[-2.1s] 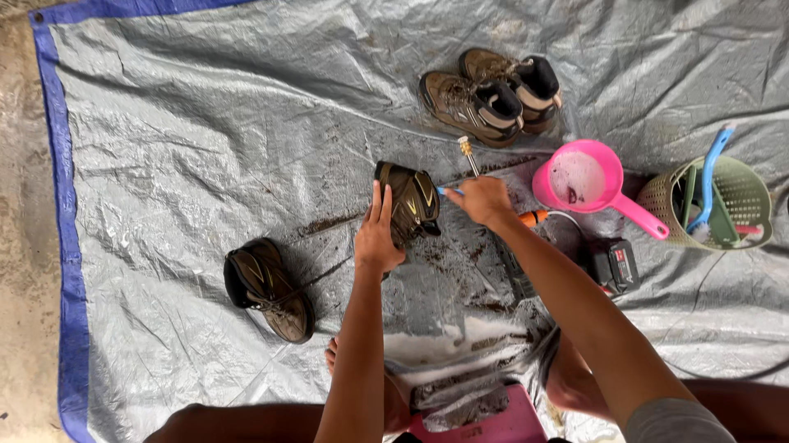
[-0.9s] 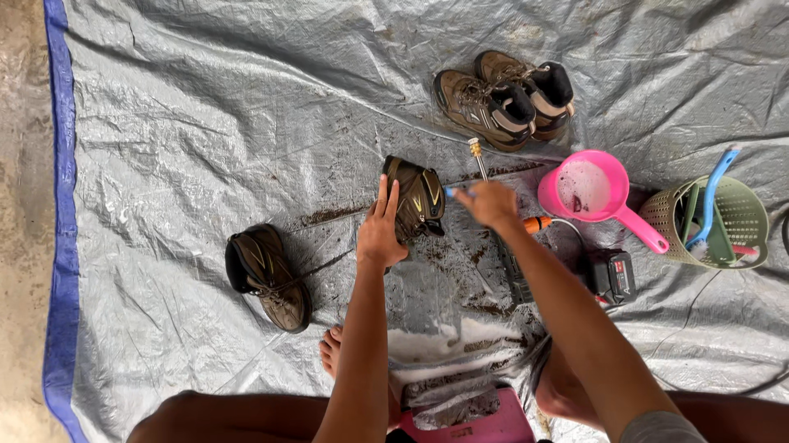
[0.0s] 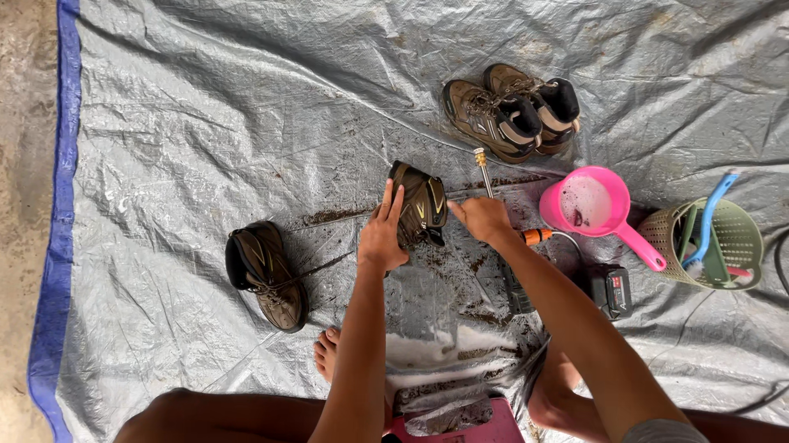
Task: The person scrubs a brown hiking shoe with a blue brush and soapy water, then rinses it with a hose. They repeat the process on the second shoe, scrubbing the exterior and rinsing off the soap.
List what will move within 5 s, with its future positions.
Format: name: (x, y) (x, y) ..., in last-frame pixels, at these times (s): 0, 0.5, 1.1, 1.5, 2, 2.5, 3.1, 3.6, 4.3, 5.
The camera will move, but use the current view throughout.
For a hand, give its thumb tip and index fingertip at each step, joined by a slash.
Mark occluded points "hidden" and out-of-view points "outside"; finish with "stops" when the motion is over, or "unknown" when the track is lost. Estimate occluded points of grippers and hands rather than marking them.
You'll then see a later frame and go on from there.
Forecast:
blue long-handled brush: (449, 204) (454, 226) (460, 202) (461, 199) (459, 219) (458, 223) (462, 208) (460, 224) (461, 221) (464, 216)
right hand: (450, 200)/(471, 227) (448, 224)/(469, 239) (466, 206)/(458, 197) (466, 205)/(461, 195) (455, 223)/(448, 212) (456, 230)/(448, 220) (459, 212)/(451, 203) (458, 230)/(447, 219) (460, 223)/(451, 217) (462, 219)/(459, 215)

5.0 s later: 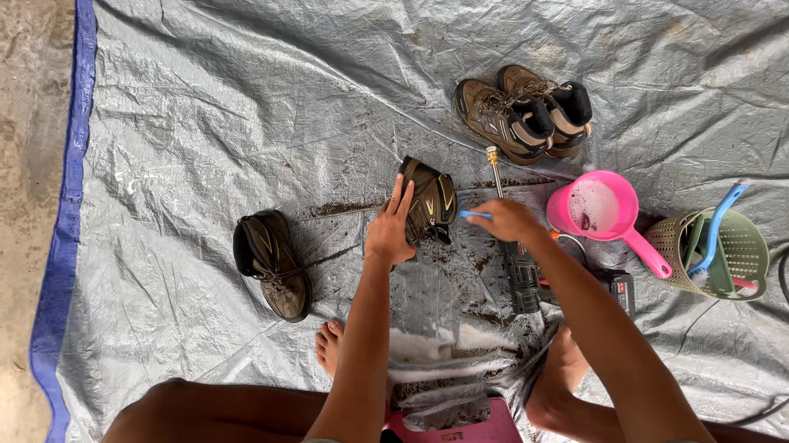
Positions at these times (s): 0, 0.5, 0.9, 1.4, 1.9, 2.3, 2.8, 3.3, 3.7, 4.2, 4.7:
brown hiking shoe with yellow stripes: (428, 202) (427, 202) (428, 203) (427, 203) (425, 221) (454, 203) (427, 209) (442, 192) stops
blue long-handled brush: (471, 214) (474, 199) (473, 202) (461, 225) (470, 219) (466, 211) (473, 205) (484, 209) (559, 178) (591, 207) (598, 192)
left hand: (405, 245)/(413, 181) (406, 245)/(412, 182) (406, 248)/(414, 184) (408, 247)/(414, 183) (402, 242)/(416, 202) (459, 179)/(457, 160) (415, 173)/(422, 141) (449, 246)/(438, 185) (421, 242)/(438, 185) (436, 244)/(444, 183) (430, 242)/(442, 183)
right hand: (469, 217)/(466, 214) (474, 204)/(473, 199) (472, 206)/(472, 201) (450, 225)/(449, 220) (475, 214)/(476, 209) (470, 206)/(469, 208) (482, 201)/(487, 197) (489, 209)/(490, 202) (580, 197)/(575, 201) (588, 225)/(596, 223) (629, 208)/(611, 199)

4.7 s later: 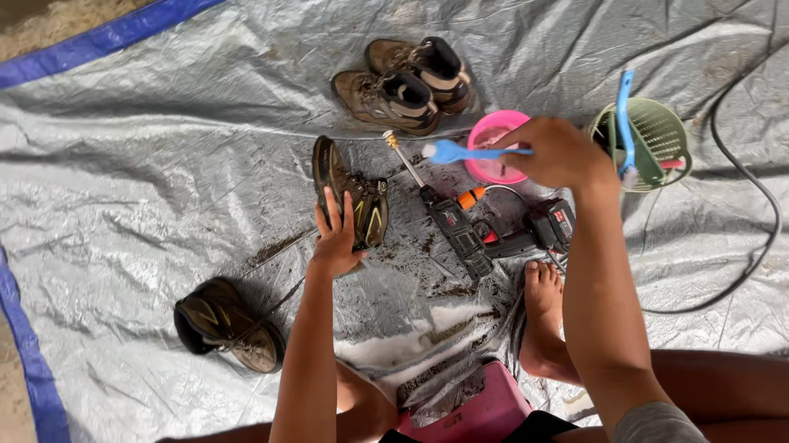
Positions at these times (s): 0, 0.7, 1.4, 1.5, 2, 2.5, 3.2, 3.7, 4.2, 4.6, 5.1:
blue long-handled brush: (471, 153) (413, 215) (395, 201) (391, 192) (400, 213) (385, 188) (399, 236) (399, 232) (402, 217) (403, 218) (399, 212)
left hand: (365, 252)/(348, 194) (368, 254)/(344, 191) (357, 257)/(347, 199) (354, 256)/(348, 199) (359, 255)/(328, 190) stops
right hand: (502, 158)/(487, 153) (423, 219)/(417, 209) (405, 210)/(390, 192) (396, 203)/(388, 191) (407, 221)/(393, 209) (399, 192)/(386, 181) (405, 239)/(392, 231) (409, 236)/(396, 230) (410, 233)/(408, 223) (406, 223)/(402, 213) (411, 230)/(407, 221)

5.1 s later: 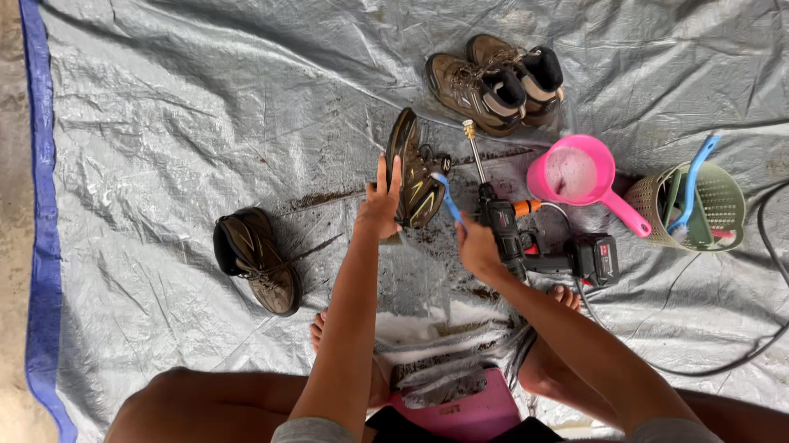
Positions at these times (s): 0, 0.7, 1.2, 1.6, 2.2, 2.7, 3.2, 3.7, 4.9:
blue long-handled brush: (450, 202) (446, 218) (444, 210) (448, 198) (446, 212) (441, 227) (440, 227) (449, 213) (454, 212)
right hand: (456, 222)/(453, 213) (445, 227)/(444, 218) (444, 209)/(436, 201) (447, 200)/(440, 190) (443, 214)/(444, 213) (439, 229)/(436, 215) (444, 237)/(440, 227) (445, 223)/(454, 221) (450, 223)/(449, 225)

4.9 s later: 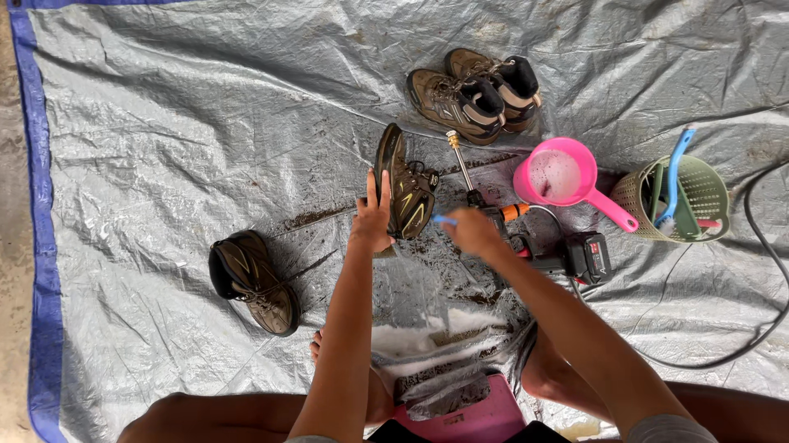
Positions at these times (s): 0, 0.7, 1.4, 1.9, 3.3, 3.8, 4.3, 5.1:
blue long-handled brush: (444, 220) (472, 213) (574, 215) stops
small dark scrubber: (546, 188) (546, 188) (546, 188) hidden (424, 184) (428, 186) (437, 200) (440, 188)
left hand: (391, 242)/(386, 173) (393, 242)/(386, 174) (398, 242)/(391, 173) (397, 241)/(392, 172) (406, 245)/(392, 182) (412, 255)/(388, 184) stops
right hand: (442, 231)/(442, 233) (488, 220)/(497, 220) (556, 192)/(561, 185) (540, 184)/(541, 182) (411, 204)/(415, 175) (414, 201)/(422, 173) (422, 214)/(433, 186) (425, 196)/(437, 173)

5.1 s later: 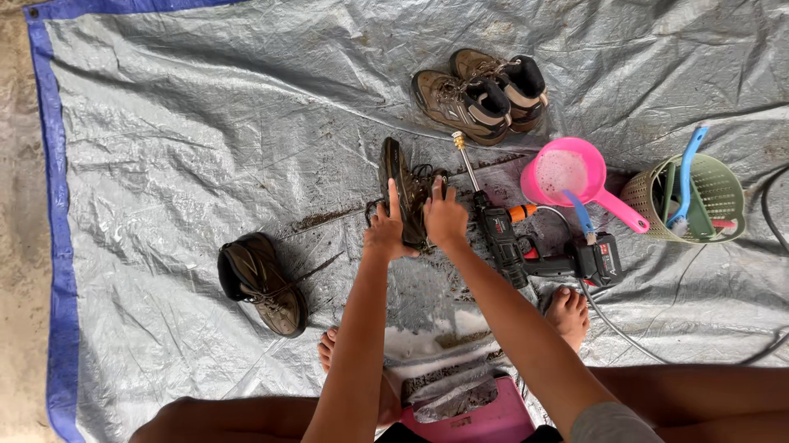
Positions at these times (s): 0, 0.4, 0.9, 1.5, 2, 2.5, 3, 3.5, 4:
brown hiking shoe with yellow stripes: (408, 197) (409, 196) (403, 195) (404, 194) (407, 197) (403, 196) (393, 182) (395, 181) (404, 194)
small dark scrubber: (444, 191) (443, 205) (425, 206) (424, 195) (426, 226) (419, 218) (412, 177) (409, 183) (421, 210)
left hand: (415, 255)/(390, 184) (410, 260)/(393, 185) (403, 261)/(392, 189) (403, 260)/(392, 187) (403, 259)/(392, 187) (401, 260)/(389, 188) (409, 264)/(391, 200) (405, 259)/(390, 198) (400, 254)/(389, 185)
right hand: (429, 199)/(441, 175) (431, 215)/(440, 191) (410, 220)/(414, 193) (413, 209)/(417, 183) (414, 242)/(418, 215) (407, 233)/(410, 206) (398, 183)/(404, 156) (395, 194)/(398, 166) (409, 225)/(411, 199)

